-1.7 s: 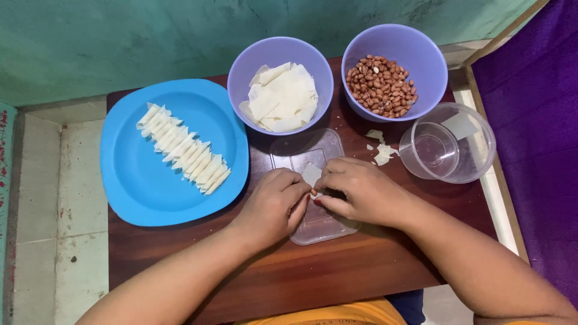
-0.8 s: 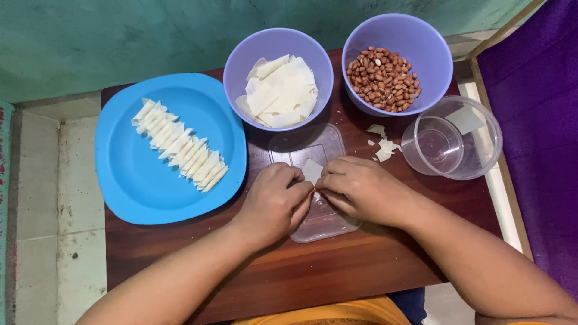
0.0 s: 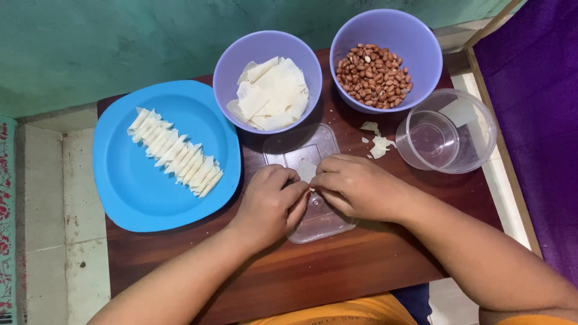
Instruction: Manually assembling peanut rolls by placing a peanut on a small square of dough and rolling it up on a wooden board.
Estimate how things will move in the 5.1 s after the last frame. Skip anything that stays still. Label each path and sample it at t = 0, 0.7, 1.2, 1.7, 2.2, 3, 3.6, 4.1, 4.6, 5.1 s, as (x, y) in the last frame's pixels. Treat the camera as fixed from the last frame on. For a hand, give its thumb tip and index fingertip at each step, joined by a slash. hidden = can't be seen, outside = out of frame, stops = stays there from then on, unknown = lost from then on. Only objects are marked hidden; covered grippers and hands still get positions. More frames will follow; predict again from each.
small white dough wrapper: (307, 172) (308, 172) (312, 180) (313, 177) (312, 179) (315, 184) stops
right hand: (322, 189)/(319, 186) (317, 186)/(320, 186) (329, 180)/(320, 182) (330, 178)/(321, 180) (332, 178)/(321, 179) (327, 188)/(320, 181) (323, 188)/(318, 181) (332, 178)/(320, 178) (331, 178)/(321, 180) (319, 188)/(321, 181)

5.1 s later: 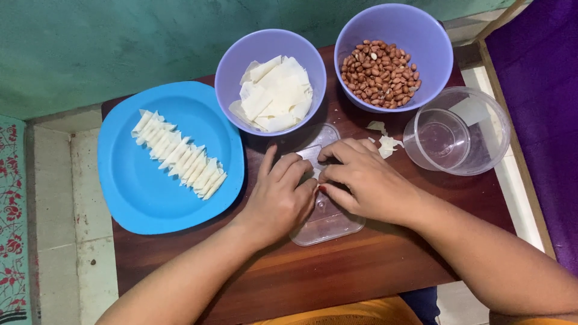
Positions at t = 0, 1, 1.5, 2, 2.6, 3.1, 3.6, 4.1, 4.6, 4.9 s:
left hand: (316, 187)/(315, 181) (316, 184)/(316, 178) (315, 184)/(314, 177) (316, 183)/(316, 177) (316, 184)/(313, 176) (315, 180)/(313, 174) (314, 185)/(311, 179) (308, 200)/(311, 201) (324, 206)/(314, 177) (327, 202)/(318, 189)
right hand: (326, 189)/(327, 181) (338, 175)/(324, 176) (325, 184)/(326, 176) (332, 178)/(322, 172) (338, 176)/(323, 176) (324, 184)/(325, 176) (324, 183)/(320, 173) (321, 197)/(314, 188) (327, 189)/(323, 187) (325, 195)/(321, 194)

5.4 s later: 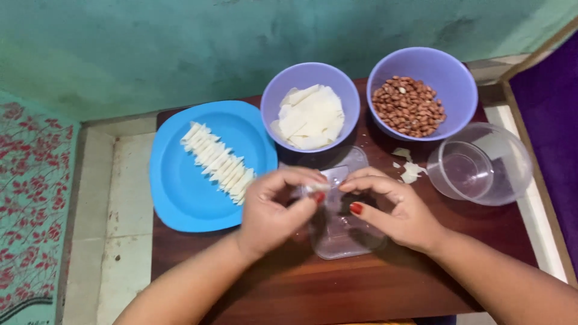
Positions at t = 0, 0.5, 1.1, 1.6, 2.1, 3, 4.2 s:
small white dough wrapper: (316, 187) (186, 131) (192, 132) (193, 131) (193, 130) (191, 130) (191, 137)
left hand: (322, 196)/(320, 186) (178, 145)/(183, 139) (183, 142)/(184, 136) (182, 142)/(186, 136) (180, 139)/(184, 132) (178, 142)/(184, 134) (300, 134)/(302, 121)
right hand: (349, 208)/(341, 192) (343, 209)/(336, 199) (342, 218)/(332, 210) (340, 221)/(331, 214) stops

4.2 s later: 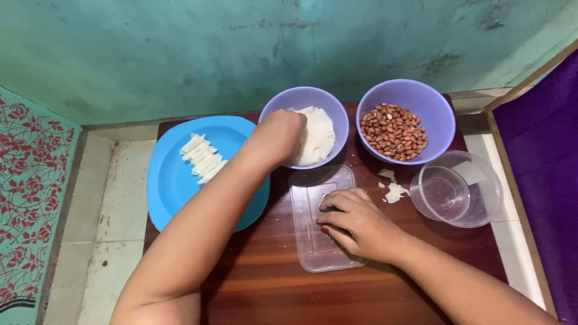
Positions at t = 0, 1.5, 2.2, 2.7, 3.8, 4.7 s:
small white dough wrapper: hidden (319, 109) (308, 122) (298, 133) (322, 209) (325, 214)
left hand: (295, 144)/(297, 132) (314, 112)/(306, 113) (291, 143)/(296, 136) (286, 131)/(302, 109) (313, 214)/(312, 183) (303, 207)/(307, 205)
right hand: (325, 228)/(322, 222) (329, 231)/(326, 223) (327, 229)/(324, 224) (331, 217)/(323, 207) (339, 209)/(331, 190) (348, 212)/(340, 217)

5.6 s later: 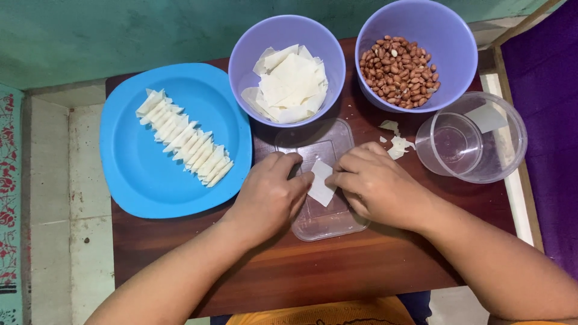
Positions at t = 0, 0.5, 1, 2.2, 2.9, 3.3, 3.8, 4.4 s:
small white dough wrapper: (321, 183) (323, 182) (326, 172) (329, 176) (329, 172) stops
left hand: (308, 180)/(312, 173) (309, 177)/(310, 170) (325, 205)/(326, 186) (326, 203)/(328, 189) (329, 201)/(328, 185) (328, 199)/(329, 188) (328, 192)/(329, 188) (329, 191)/(328, 188)
right hand: (343, 185)/(332, 184) (349, 173)/(328, 172) (355, 175)/(339, 157) (415, 71)/(410, 66) (335, 192)/(334, 190) (336, 189)/(334, 189) (338, 194)/(333, 191) (340, 191)/(337, 190)

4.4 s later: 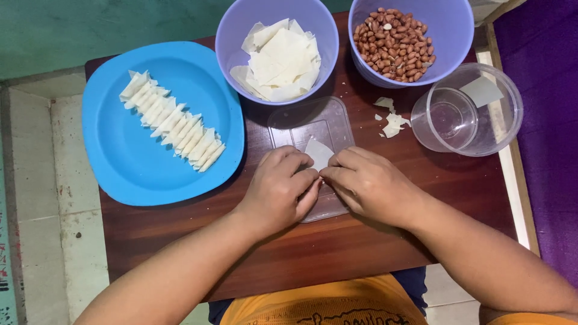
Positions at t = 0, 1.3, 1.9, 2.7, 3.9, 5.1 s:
right hand: (331, 176)/(328, 176) (344, 171)/(334, 171) (351, 169)/(332, 171) (332, 177)/(335, 174) (330, 175)/(330, 171) (342, 168)/(326, 163)

